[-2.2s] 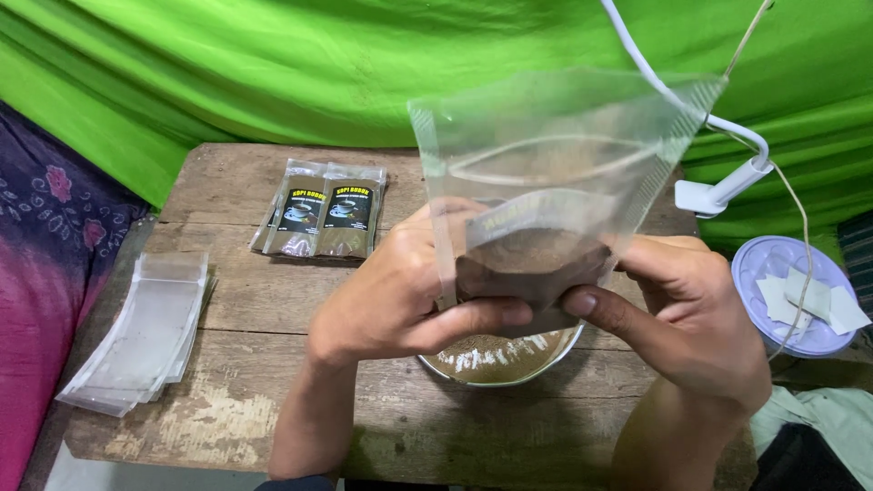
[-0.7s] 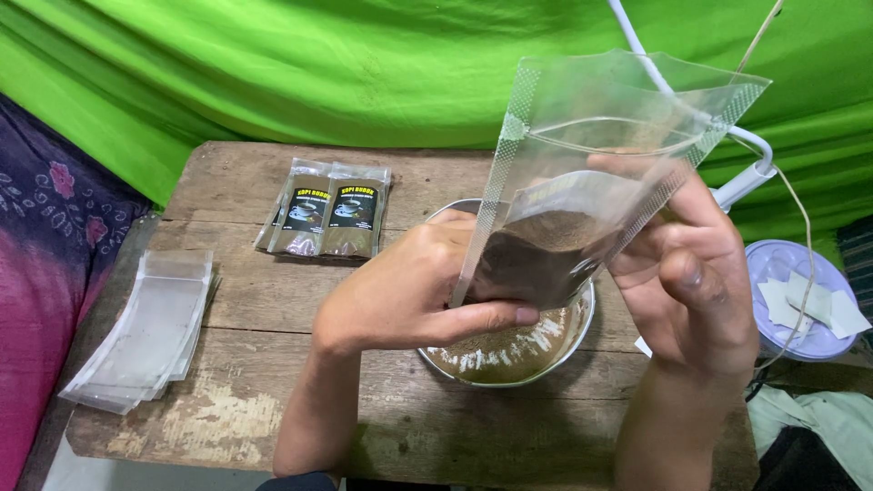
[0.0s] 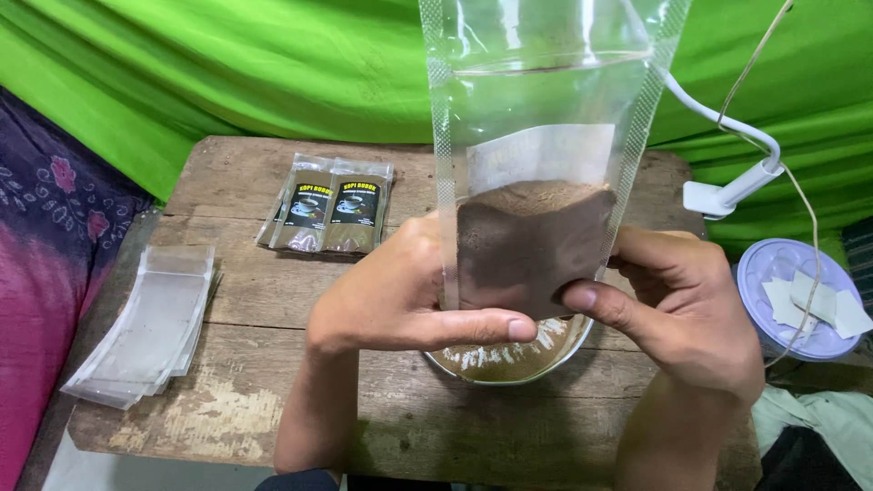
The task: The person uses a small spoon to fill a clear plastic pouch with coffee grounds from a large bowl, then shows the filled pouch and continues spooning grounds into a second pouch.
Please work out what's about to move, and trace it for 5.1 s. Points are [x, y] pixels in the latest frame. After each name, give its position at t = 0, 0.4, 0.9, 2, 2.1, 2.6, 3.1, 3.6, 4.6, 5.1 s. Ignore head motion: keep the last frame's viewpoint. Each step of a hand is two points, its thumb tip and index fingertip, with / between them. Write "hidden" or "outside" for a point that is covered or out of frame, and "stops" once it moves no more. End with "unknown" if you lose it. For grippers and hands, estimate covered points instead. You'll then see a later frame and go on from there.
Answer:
clear zip pouch partly filled with coffee grounds: [539, 157] [545, 163] [563, 163] [539, 174] [549, 177] [552, 217] [568, 248] [575, 272] [609, 245] [605, 271]
left hand: [524, 334]/[489, 309] [527, 328]/[486, 305] [529, 343]/[499, 317] [531, 325]/[547, 268] [527, 329]/[545, 281] [527, 346]/[555, 261] [542, 348]/[540, 333] [540, 359]/[549, 349] [531, 369]/[558, 318] [527, 391]/[556, 352]
right hand: [577, 304]/[564, 264] [576, 311]/[561, 273] [565, 324]/[552, 278] [561, 333]/[550, 297] [557, 340]/[546, 299] [564, 357]/[557, 312] [560, 374]/[559, 337] [558, 380]/[553, 334] [564, 358]/[555, 327] [579, 432]/[574, 303]

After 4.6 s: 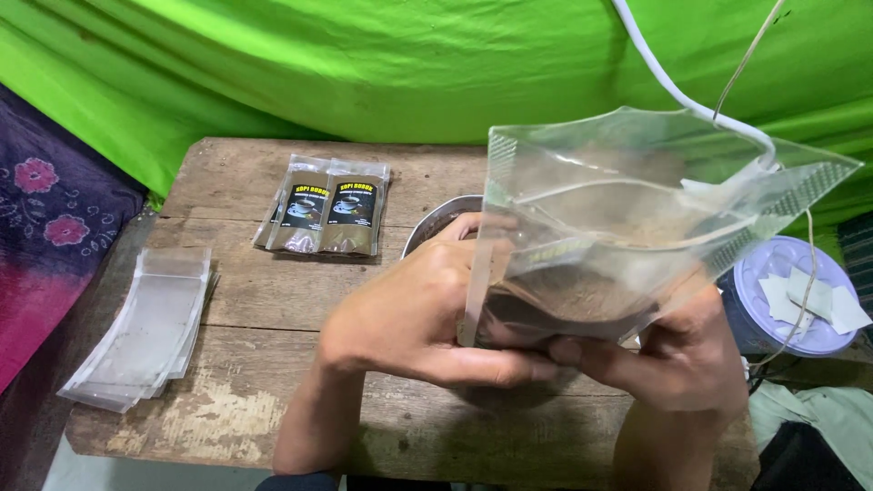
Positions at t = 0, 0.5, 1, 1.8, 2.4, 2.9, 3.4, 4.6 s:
clear zip pouch partly filled with coffee grounds: [607, 245] [603, 272] [572, 289] [564, 284] [571, 290] [591, 246] [565, 213] [556, 223]
left hand: [529, 371]/[556, 318] [525, 394]/[554, 354] [519, 402]/[556, 296] [535, 384]/[559, 351] [539, 384]/[546, 363] [529, 378]/[531, 347] [532, 334]/[548, 309] [535, 335]/[550, 307]
right hand: [562, 358]/[553, 328] [577, 433]/[572, 303] [579, 396]/[570, 378] [578, 389]/[560, 341] [580, 391]/[567, 361] [587, 340]/[565, 304] [774, 302]/[638, 144] [789, 333]/[661, 167]

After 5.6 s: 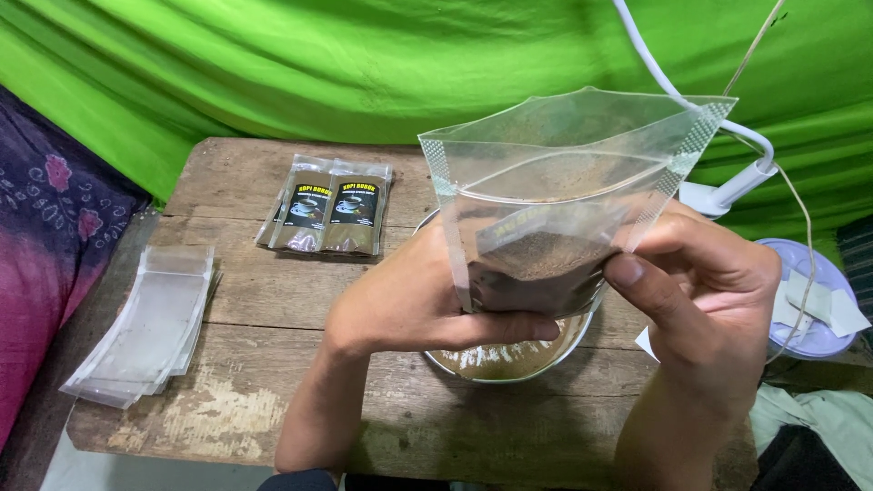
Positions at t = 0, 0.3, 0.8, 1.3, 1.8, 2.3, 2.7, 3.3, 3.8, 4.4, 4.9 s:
clear zip pouch partly filled with coffee grounds: [552, 211] [570, 209] [551, 200] [552, 203] [560, 212] [557, 218] stops
left hand: [542, 342]/[563, 253] [534, 351]/[552, 277] [530, 345]/[546, 265] [529, 348]/[550, 270] [529, 359]/[550, 288] [535, 332]/[551, 278] [535, 318]/[542, 290] [538, 343]/[541, 327] [539, 339]/[549, 319] [535, 343]/[552, 307] [534, 344]/[536, 318]
right hand: [615, 274]/[616, 260] [617, 271]/[625, 265] [694, 230]/[680, 242] [671, 227]/[672, 180] [617, 287]/[612, 273] [611, 292]/[608, 279] [612, 293]/[608, 283] [620, 285]/[624, 274] [623, 287]/[622, 277] stops

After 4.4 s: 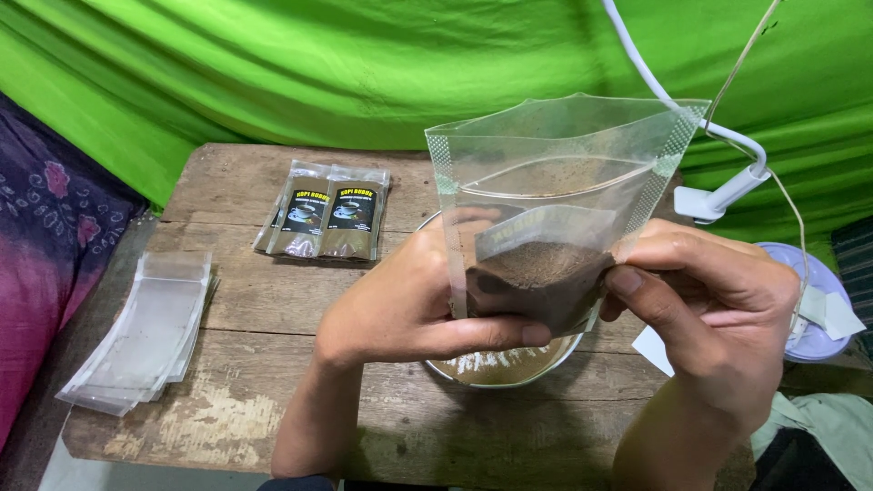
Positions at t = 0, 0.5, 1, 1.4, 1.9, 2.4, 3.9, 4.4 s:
clear zip pouch partly filled with coffee grounds: [550, 218] [549, 218] [551, 218] [552, 218] [565, 210] [586, 194] [631, 208] [590, 166]
left hand: [529, 343]/[545, 307] [528, 343]/[530, 318] [530, 344]/[536, 312] [532, 344]/[534, 316] [536, 329]/[543, 304] [528, 324]/[529, 308] [531, 343]/[533, 330] [522, 310]/[517, 298]
right hand: [615, 289]/[613, 279] [615, 292]/[612, 277] [615, 291]/[612, 278] [614, 290]/[612, 274] [625, 287]/[620, 267] [634, 275]/[636, 257] [595, 320]/[606, 268] [711, 282]/[660, 146]

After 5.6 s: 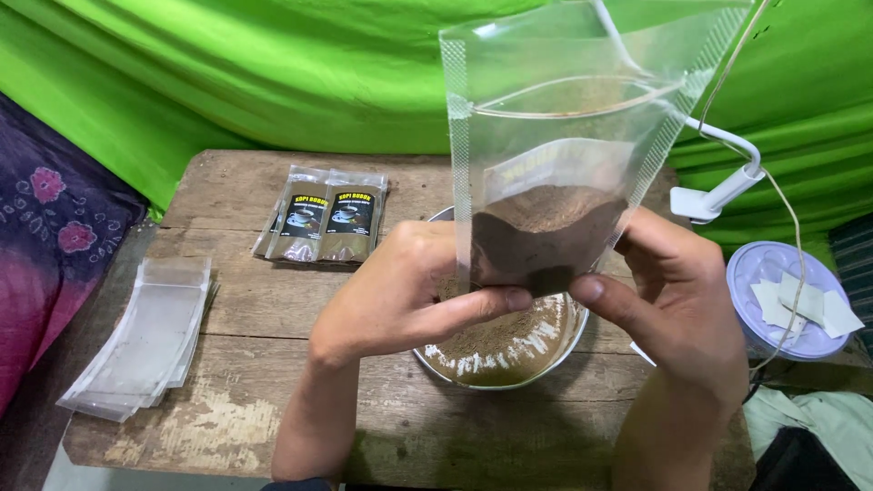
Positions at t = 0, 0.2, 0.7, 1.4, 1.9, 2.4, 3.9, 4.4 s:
clear zip pouch partly filled with coffee grounds: [566, 157] [551, 147] [552, 147] [543, 165] [536, 174] [552, 175] [555, 190] [557, 211]
left hand: [514, 307]/[508, 295] [515, 312]/[514, 292] [520, 342]/[518, 332] [523, 340]/[493, 333] [513, 332]/[475, 331] [506, 349]/[490, 327] [509, 325]/[463, 343] [514, 330]/[472, 330]
right hand: [576, 296]/[560, 231] [554, 310]/[545, 264] [568, 315]/[552, 282] [567, 327]/[546, 301] [563, 338]/[540, 310] [566, 336]/[548, 309] [561, 348]/[547, 323] [563, 342]/[550, 318]

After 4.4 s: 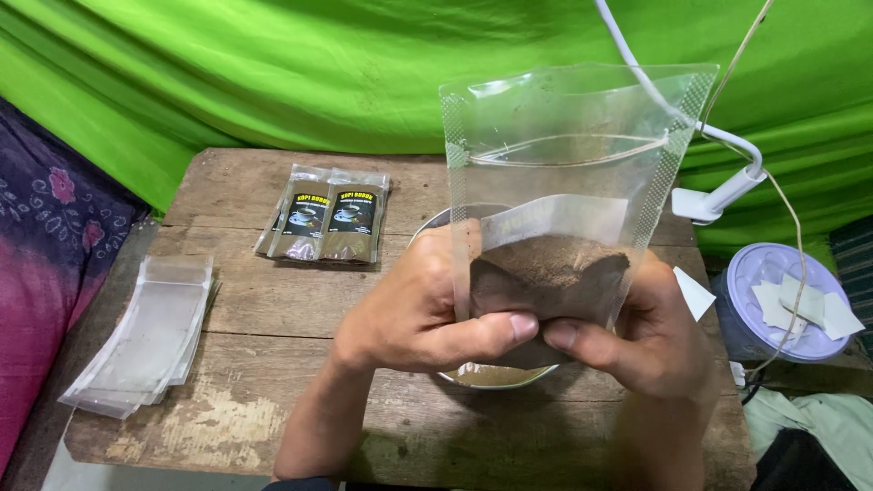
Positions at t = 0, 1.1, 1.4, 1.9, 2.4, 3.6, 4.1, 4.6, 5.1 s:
clear zip pouch partly filled with coffee grounds: [562, 211] [553, 245] [575, 232] [560, 218] [588, 194] [553, 202] [539, 189] [570, 170] [571, 180]
left hand: [520, 330]/[476, 330] [519, 319]/[515, 315] [547, 346]/[524, 315] [536, 336]/[484, 331] [535, 338]/[508, 331] [528, 338]/[479, 331] [532, 338]/[513, 327] [522, 331]/[490, 333] [525, 342]/[522, 332]
right hand: [567, 342]/[554, 318] [568, 336]/[544, 278] [578, 312]/[567, 281] [578, 313]/[562, 286] [595, 315]/[580, 298] [584, 327]/[561, 308] [572, 339]/[569, 319] [555, 322]/[562, 296] [561, 333]/[561, 306]

